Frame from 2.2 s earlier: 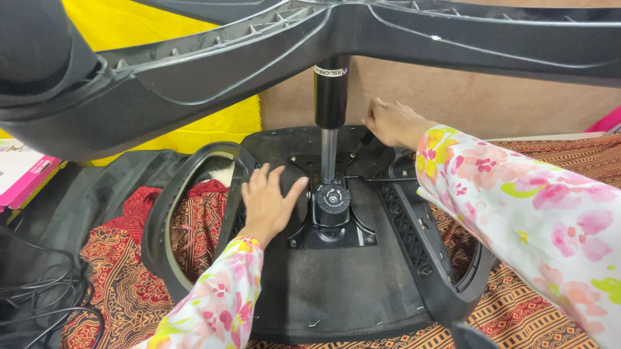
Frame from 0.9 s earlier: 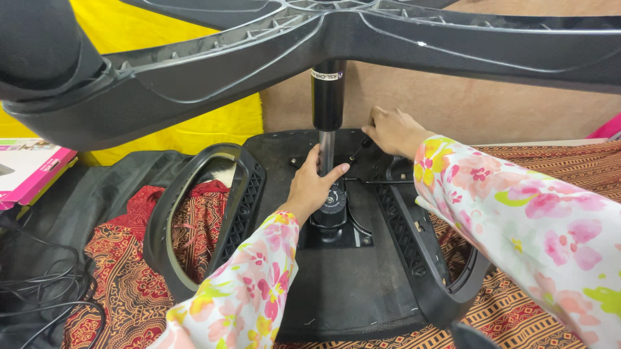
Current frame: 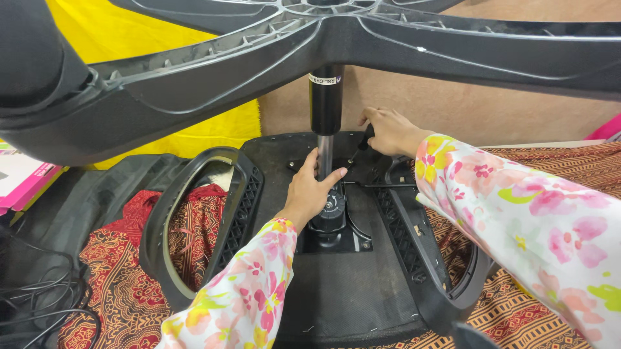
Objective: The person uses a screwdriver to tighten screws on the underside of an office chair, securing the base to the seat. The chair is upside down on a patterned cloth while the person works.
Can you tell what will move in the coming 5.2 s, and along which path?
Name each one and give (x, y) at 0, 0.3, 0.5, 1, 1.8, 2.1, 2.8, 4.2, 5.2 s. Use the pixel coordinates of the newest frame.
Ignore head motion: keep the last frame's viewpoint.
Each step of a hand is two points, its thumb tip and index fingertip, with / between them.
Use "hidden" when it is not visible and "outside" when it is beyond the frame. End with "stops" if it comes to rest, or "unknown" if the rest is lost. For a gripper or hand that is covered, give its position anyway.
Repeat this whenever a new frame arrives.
left hand: (344, 171)/(315, 149) (343, 171)/(315, 150) (343, 171)/(316, 150) (330, 172)/(317, 149) stops
right hand: (368, 140)/(364, 120) (369, 132)/(373, 124) (371, 140)/(365, 121) (368, 135)/(365, 122) (379, 136)/(376, 125) (378, 138)/(370, 127) (366, 135)/(359, 117) (348, 129)/(361, 115) (362, 134)/(356, 116)

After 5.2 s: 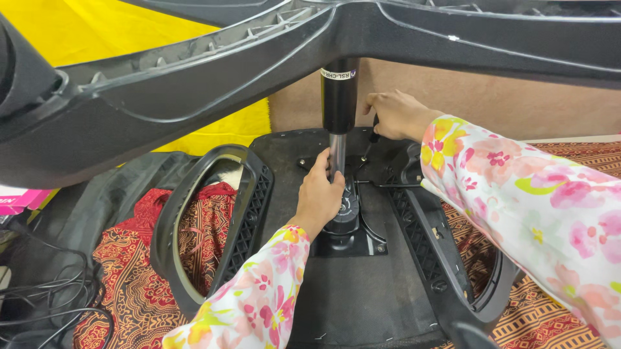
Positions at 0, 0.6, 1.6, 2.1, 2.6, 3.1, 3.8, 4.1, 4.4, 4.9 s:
right hand: (377, 130)/(371, 111) (368, 131)/(365, 113) (380, 126)/(374, 109) (377, 134)/(372, 114) (381, 129)/(374, 107) (379, 130)/(370, 114) (367, 119)/(370, 105) (369, 120)/(368, 117) (359, 115)/(363, 110) (358, 124)/(360, 105)

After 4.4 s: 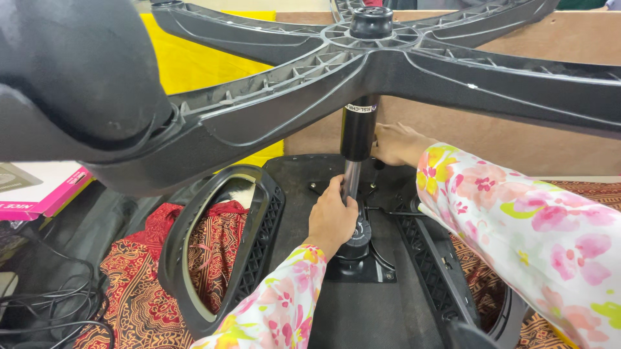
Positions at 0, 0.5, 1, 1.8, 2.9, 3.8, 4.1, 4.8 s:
right hand: (371, 147)/(374, 142) (369, 155)/(371, 138) (375, 156)/(376, 138) (379, 147)/(385, 147) (372, 143)/(383, 139) (383, 158)/(379, 140) (384, 152)/(387, 144) (390, 154)/(388, 146)

